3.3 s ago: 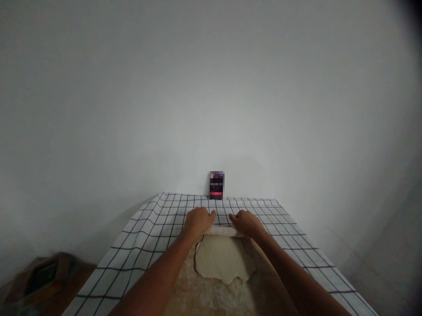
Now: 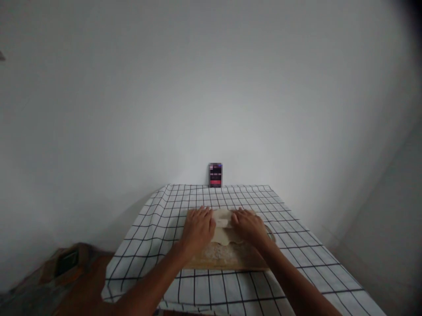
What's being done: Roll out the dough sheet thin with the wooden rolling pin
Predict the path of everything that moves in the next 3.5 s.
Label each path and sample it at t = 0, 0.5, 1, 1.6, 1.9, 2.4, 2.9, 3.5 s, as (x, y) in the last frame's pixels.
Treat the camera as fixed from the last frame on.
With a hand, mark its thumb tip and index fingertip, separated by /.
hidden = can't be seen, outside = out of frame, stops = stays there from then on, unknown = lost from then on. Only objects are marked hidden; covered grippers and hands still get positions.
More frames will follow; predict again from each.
wooden rolling pin: (223, 223) (227, 234) (228, 224) (226, 231) (226, 236) (225, 246) (224, 241) (224, 235)
left hand: (213, 221)/(215, 213) (215, 233)/(219, 222) (217, 210)/(215, 204) (215, 221)/(212, 213) (212, 231)/(213, 218) (214, 239)/(214, 221) (215, 231)/(215, 218) (221, 211)/(221, 206)
right hand: (234, 218)/(233, 218) (242, 225)/(239, 222) unknown

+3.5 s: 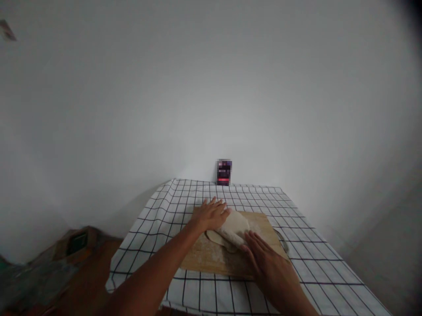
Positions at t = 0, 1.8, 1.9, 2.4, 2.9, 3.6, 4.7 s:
wooden rolling pin: (232, 237) (230, 231) (230, 233) (225, 246) (236, 232) (234, 217) (232, 212)
flat dough sheet: (229, 228) (227, 232) (228, 231) (228, 231) (232, 232) (230, 234) (229, 237)
left hand: (230, 211)/(229, 206) (224, 206)/(224, 206) (223, 207)/(224, 204) (211, 231)/(217, 220) (226, 219)/(225, 210) (224, 202)/(222, 199) (221, 194)/(221, 197)
right hand: (244, 249)/(242, 237) (252, 236)/(244, 227) (253, 240)/(244, 230) (238, 259)/(237, 243) (253, 231)/(249, 226) unknown

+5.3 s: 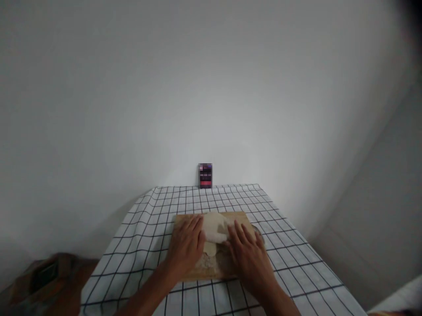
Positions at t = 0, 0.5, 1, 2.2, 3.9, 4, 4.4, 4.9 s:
wooden rolling pin: (216, 238) (217, 226) (218, 219) hidden (255, 200) stops
flat dough sheet: (214, 233) (212, 236) (213, 236) (212, 234) (211, 235) (211, 235) (210, 225) (215, 242)
left hand: (203, 232)/(206, 219) (209, 212)/(210, 207) unknown
right hand: (230, 243)/(228, 226) (228, 218)/(225, 214) (226, 204)/(228, 211) unknown

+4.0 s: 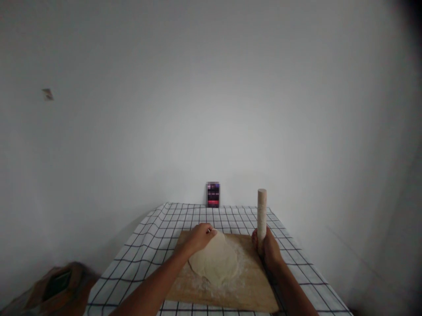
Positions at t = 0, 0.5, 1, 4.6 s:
wooden rolling pin: (261, 222) (262, 221) (261, 224) (223, 248)
flat dough sheet: (214, 256) (210, 240) (216, 263) (207, 255)
left hand: (216, 232)/(213, 237) (222, 243)/(224, 243) (213, 260)/(215, 242) (204, 249)/(205, 236)
right hand: (263, 223)/(257, 237) (263, 223)/(257, 238) (262, 224)/(258, 240) (238, 237)/(243, 249)

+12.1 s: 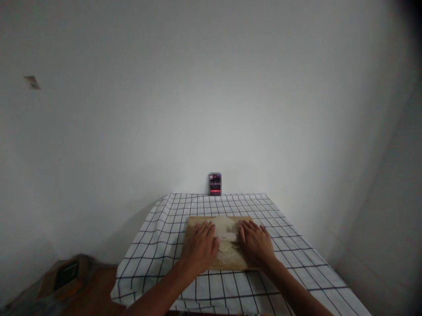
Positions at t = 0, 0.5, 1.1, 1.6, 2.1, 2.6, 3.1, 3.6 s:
wooden rolling pin: (226, 236) (225, 220) (225, 221) (225, 236) (220, 236) (221, 222) (221, 220) (221, 227)
left hand: (217, 239)/(217, 228) (218, 210)/(217, 213) (216, 212)/(216, 215) (218, 237)/(218, 230) (214, 238)/(213, 226) (214, 209)/(211, 210) (211, 201)/(207, 206) (210, 217)/(208, 215)

